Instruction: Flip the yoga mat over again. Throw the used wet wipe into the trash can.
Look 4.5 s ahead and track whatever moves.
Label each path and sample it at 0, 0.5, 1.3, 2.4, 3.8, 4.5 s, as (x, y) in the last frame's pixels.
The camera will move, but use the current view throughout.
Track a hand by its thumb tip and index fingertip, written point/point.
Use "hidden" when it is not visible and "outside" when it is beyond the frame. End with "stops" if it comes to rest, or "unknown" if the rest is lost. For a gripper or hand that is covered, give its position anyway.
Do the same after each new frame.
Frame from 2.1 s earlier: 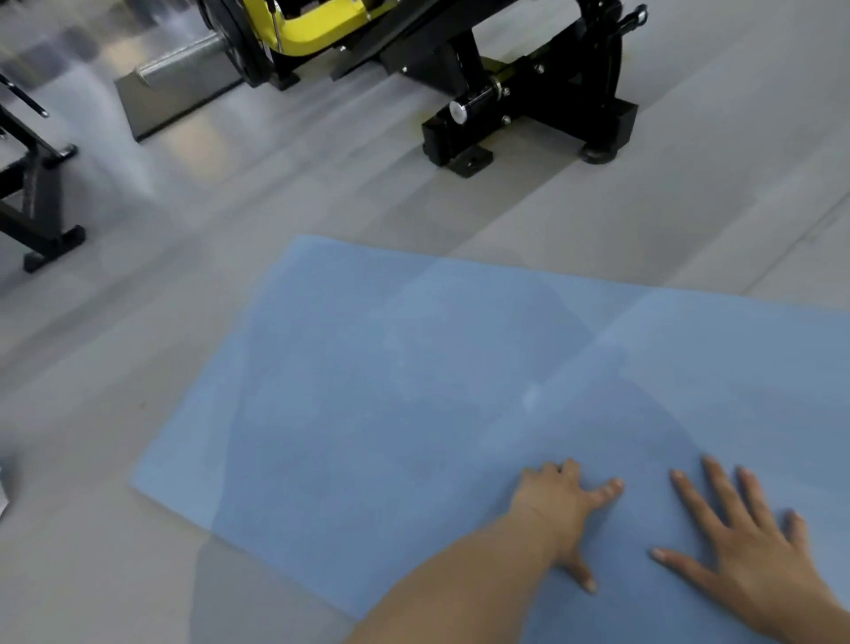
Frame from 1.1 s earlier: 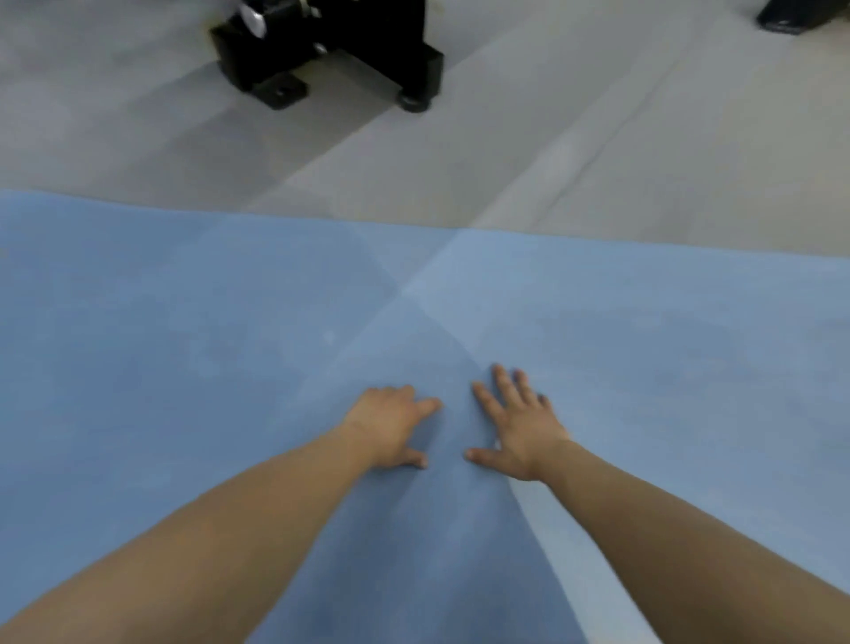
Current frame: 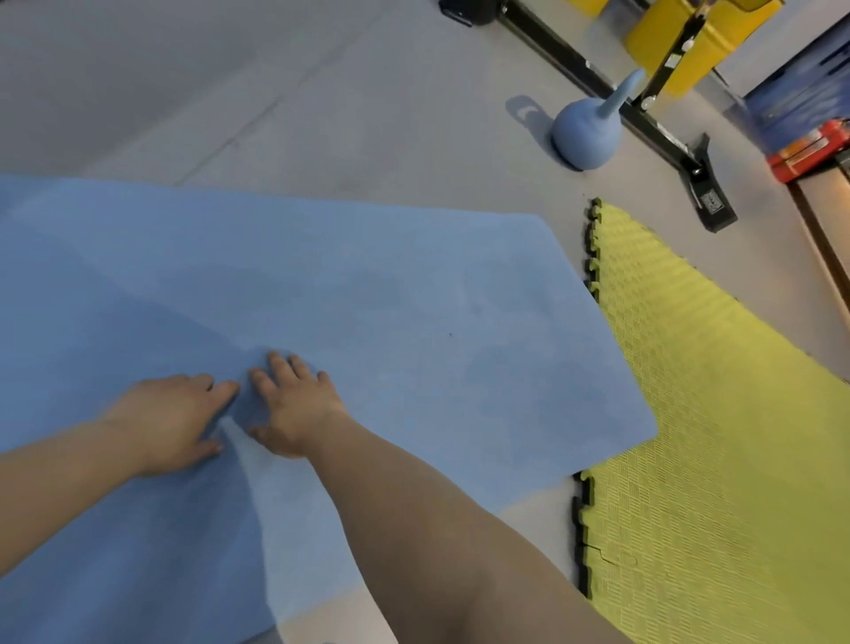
blue yoga mat: (199, 372) (199, 372) (259, 350) (190, 344) outside outside
left hand: (236, 441)/(240, 393) (359, 420)/(361, 366) (396, 440)/(410, 353) (326, 423)/(338, 341) (221, 366)/(203, 349) outside
right hand: (252, 425)/(258, 367) (396, 399)/(405, 347) (412, 404)/(435, 355) (348, 386)/(374, 334) (246, 365)/(256, 325) outside

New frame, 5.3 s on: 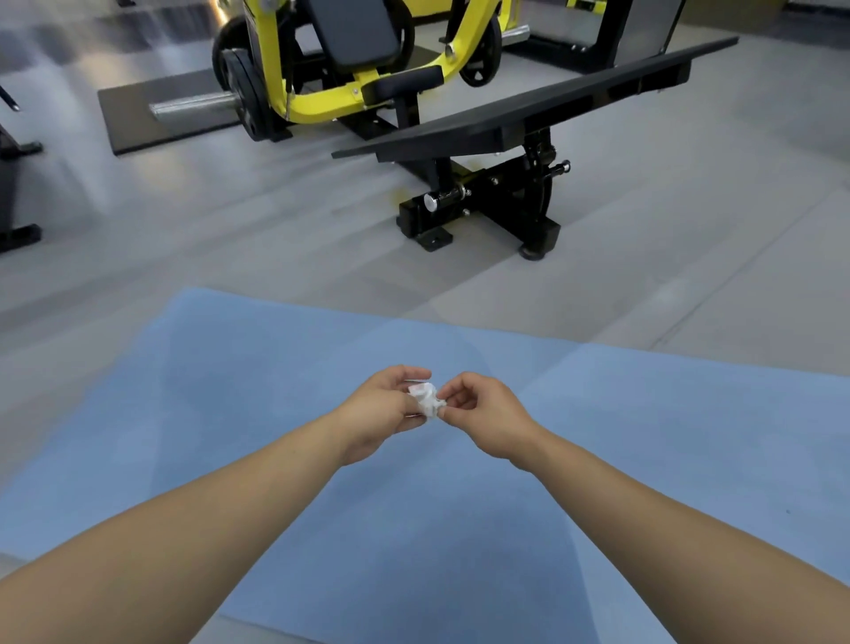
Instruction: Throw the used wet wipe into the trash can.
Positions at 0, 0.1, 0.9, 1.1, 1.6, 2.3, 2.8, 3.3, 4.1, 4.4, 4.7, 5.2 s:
crumpled white wet wipe: (425, 398) (441, 391) (468, 371) (468, 354) (438, 347) outside hidden hidden hidden hidden hidden outside
left hand: (423, 406)/(429, 378) (444, 389)/(444, 383) (458, 371)/(454, 371) (450, 358)/(466, 354) (426, 344)/(429, 344) (222, 35)/(236, 0) unknown
right hand: (440, 409)/(440, 400) (454, 403)/(454, 395) (460, 377)/(472, 388) (467, 360)/(450, 364) (437, 348)/(435, 348) outside unknown

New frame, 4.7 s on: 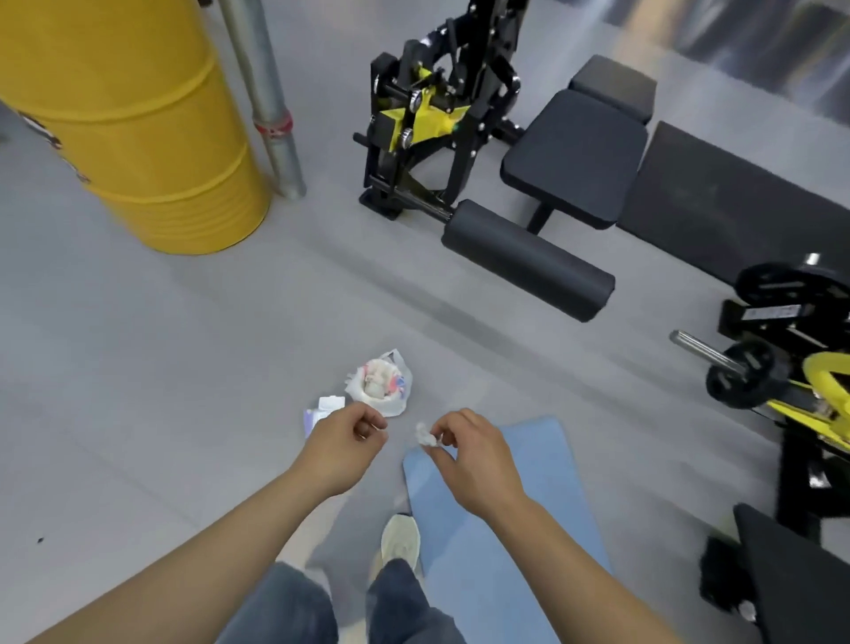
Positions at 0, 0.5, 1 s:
crumpled white wet wipe: (426, 436) (381, 349) (383, 362)
left hand: (381, 431)/(383, 431) (346, 346)/(348, 347) (314, 366)/(315, 368)
right hand: (426, 439)/(436, 442) (378, 352)/(384, 350) (382, 364)/(386, 364)

